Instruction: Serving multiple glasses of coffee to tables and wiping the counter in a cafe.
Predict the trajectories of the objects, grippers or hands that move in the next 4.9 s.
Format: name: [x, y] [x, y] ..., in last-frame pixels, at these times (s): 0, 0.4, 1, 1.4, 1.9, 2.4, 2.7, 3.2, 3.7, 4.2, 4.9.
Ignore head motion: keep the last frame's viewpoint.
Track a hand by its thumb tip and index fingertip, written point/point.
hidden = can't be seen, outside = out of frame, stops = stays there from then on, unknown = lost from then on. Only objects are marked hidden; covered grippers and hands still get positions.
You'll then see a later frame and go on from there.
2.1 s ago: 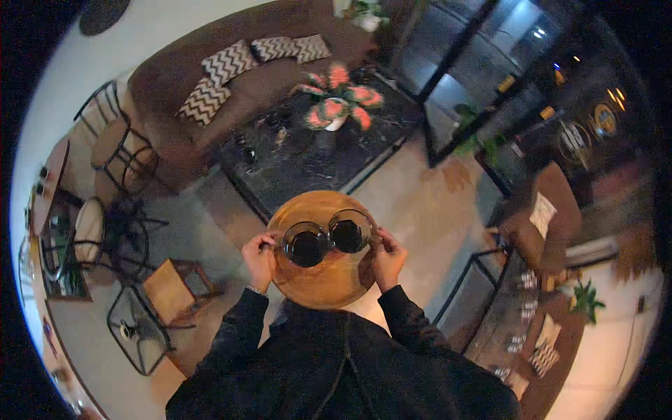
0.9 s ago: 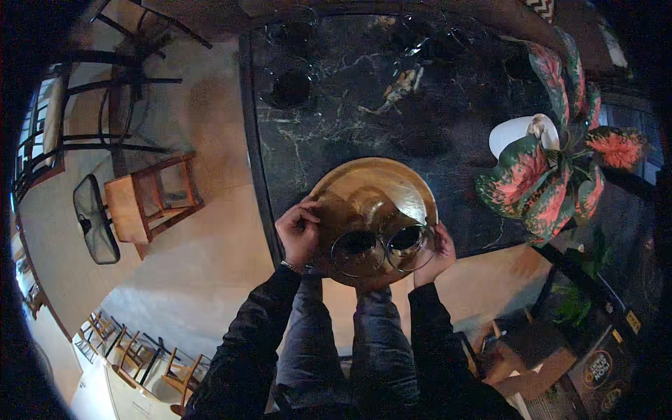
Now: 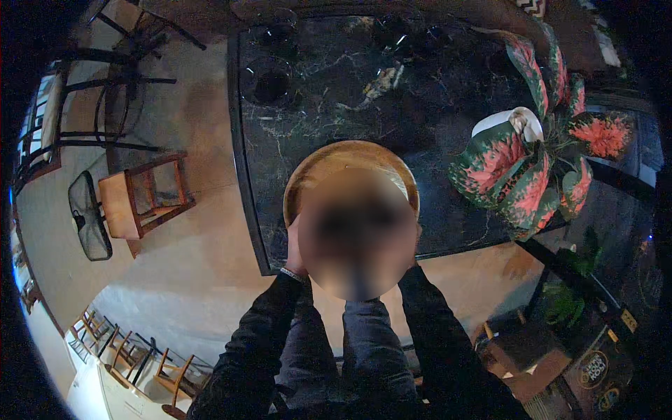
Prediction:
glass of black coffee: hidden hidden [150, 334] [143, 299] [178, 287] hidden hidden hidden hidden hidden hidden
glass of black coffee: hidden hidden [222, 319] [234, 294] [267, 308] hidden hidden hidden hidden hidden hidden
left hand: [343, 241]/[323, 201] [336, 253]/[306, 215] [183, 348]/[153, 299] [169, 307]/[155, 259] [197, 292]/[181, 246] unknown
right hand: [367, 234]/[392, 198] [386, 236]/[398, 208] [212, 319]/[227, 290] [217, 292]/[250, 275] [238, 301]/[284, 284] unknown

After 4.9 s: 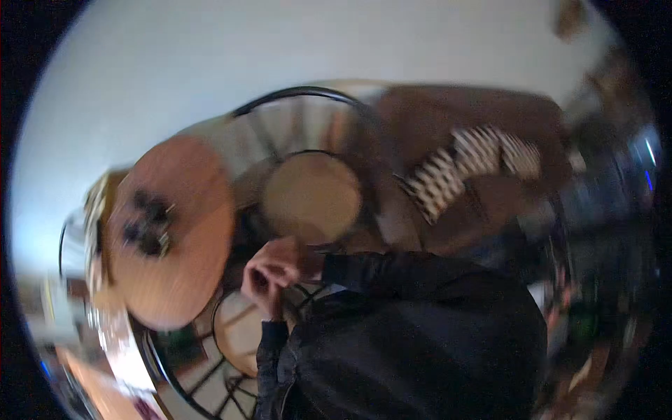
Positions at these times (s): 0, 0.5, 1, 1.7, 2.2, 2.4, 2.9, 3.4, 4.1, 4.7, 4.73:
round wooden tray: [501, 346] [501, 346] [490, 345] [470, 349] outside outside outside hidden hidden outside outside
left hand: [265, 268]/[260, 269] [361, 322]/[354, 320] [366, 376]/[360, 374] outside outside outside outside outside outside outside outside
right hand: [261, 271]/[253, 268] [449, 335]/[450, 331] [462, 353]/[463, 350] [478, 363]/[477, 358] outside outside outside outside outside [85, 389]/[75, 373] [85, 388]/[76, 372]

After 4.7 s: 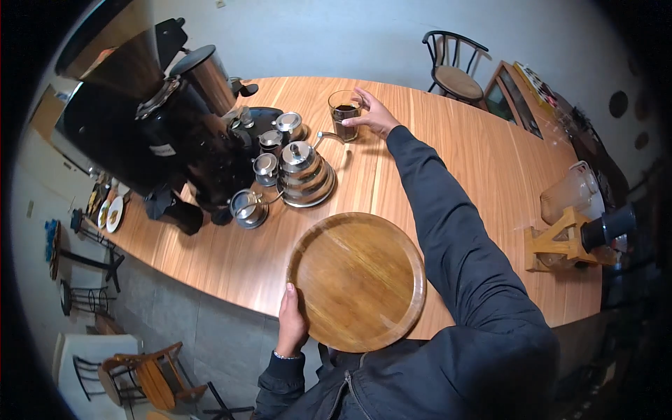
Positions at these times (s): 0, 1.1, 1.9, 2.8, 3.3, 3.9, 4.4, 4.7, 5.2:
round wooden tray: [356, 281] [395, 273] [404, 284] [444, 353] [492, 408] [535, 418] [573, 396] [588, 381] [606, 360]
glass of black coffee: [345, 117] [419, 255] [407, 261] [457, 330] [509, 394] [540, 417] [574, 403] [589, 387] [607, 363]
left hand: [287, 288]/[304, 285] [340, 245]/[333, 252] [362, 238]/[347, 238] [423, 297]/[403, 284] [502, 363]/[488, 356] [557, 386]/[552, 380] [591, 369]/[588, 365] [602, 355]/[596, 357] [616, 338]/[611, 341]
right hand: [343, 125]/[354, 91] [402, 278]/[433, 236] [456, 304]/[467, 306] [482, 382]/[482, 376] outside outside outside [581, 405]/[579, 405] [603, 381]/[601, 381]

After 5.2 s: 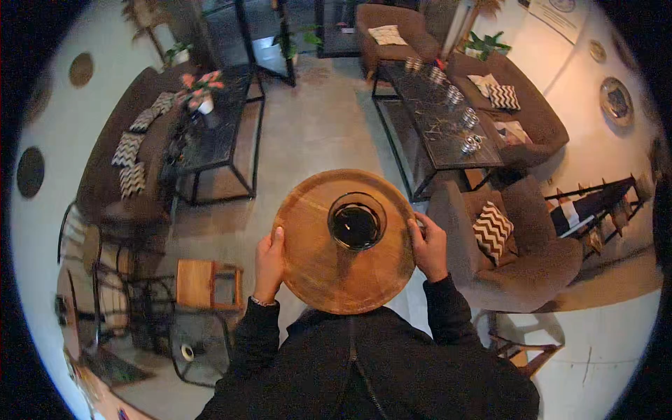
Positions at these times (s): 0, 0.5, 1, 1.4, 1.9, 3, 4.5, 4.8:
round wooden tray: [345, 241] [330, 121] [313, 60] [285, 42] [265, 32] [223, 60] [243, 62] [241, 59]
glass of black coffee: [356, 223] [336, 104] [319, 46] [289, 31] [265, 26] [218, 25] [219, 71] [215, 60]
left hand: [279, 226]/[292, 230] [285, 105]/[293, 112] [275, 58]/[282, 63] [254, 43]/[261, 48] [238, 39]/[244, 43] [215, 61]/[215, 68] [245, 53]/[246, 62] [245, 53]/[245, 62]
right hand: [412, 220]/[412, 214] [382, 113]/[386, 114] [346, 46]/[348, 50] [311, 28]/[312, 31] [276, 5]/[270, 2] [220, 29]/[213, 25] [223, 76]/[214, 73] [222, 61]/[220, 67]

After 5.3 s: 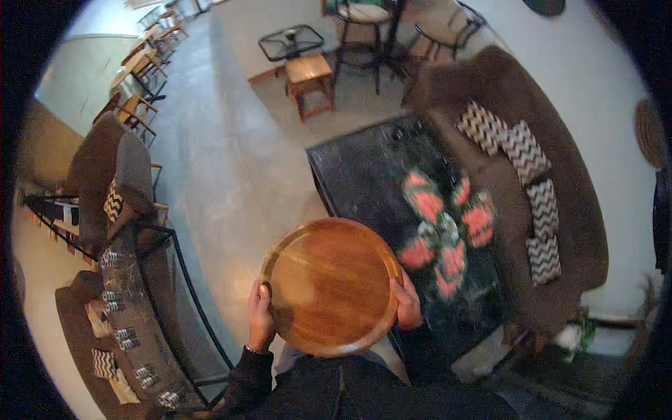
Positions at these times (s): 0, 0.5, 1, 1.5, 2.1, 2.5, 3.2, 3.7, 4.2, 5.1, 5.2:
round wooden tray: [331, 287] [206, 156] [185, 57] [178, 28] [180, 1] outside outside outside outside outside outside
left hand: [260, 285]/[271, 274] [185, 191]/[196, 191] [164, 107]/[171, 105] [163, 62]/[168, 63] [166, 28]/[170, 27] [169, 20]/[173, 19] outside outside outside outside outside
right hand: [392, 279]/[388, 261] [286, 152]/[285, 144] [234, 57]/[235, 58] [210, 30]/[213, 30] [203, 3]/[206, 4] [198, 1]/[202, 2] outside outside outside outside outside

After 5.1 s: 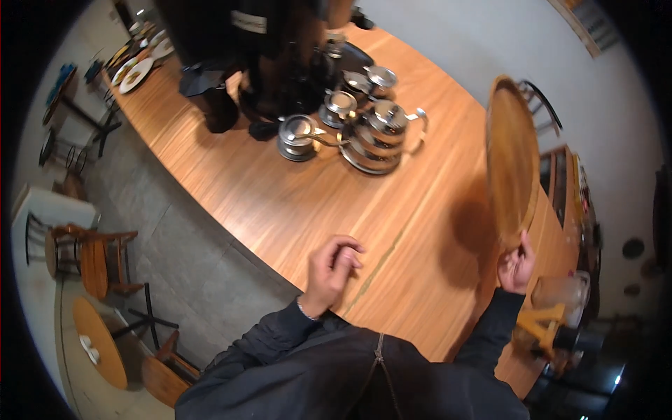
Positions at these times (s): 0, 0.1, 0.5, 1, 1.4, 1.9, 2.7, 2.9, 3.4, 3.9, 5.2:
round wooden tray: [512, 160] [481, 223] [391, 268] [350, 241] [386, 277] stops
purple cleaning cloth: [573, 290] [573, 290] [573, 290] [573, 290] [573, 290] [573, 290] [563, 286] [551, 331] [502, 373] [467, 299] [461, 279]
left hand: [349, 249]/[357, 246] [335, 248]/[349, 240] [290, 242]/[284, 225] [276, 236]/[264, 223] [352, 294]/[340, 277] [347, 304]/[333, 296] [432, 372]/[419, 362] [442, 370]/[428, 365] [450, 377]/[439, 368] [337, 345]/[321, 338] [256, 269]/[254, 266]
right hand: [521, 230]/[516, 227] [503, 281]/[499, 273] [407, 287]/[403, 278] [439, 360]/[438, 341] [482, 402]/[481, 394] [549, 369]/[548, 365] [562, 289]/[567, 283] [546, 333]/[556, 325] [489, 376]/[501, 363] [463, 288]/[489, 276] [468, 275]/[480, 265]

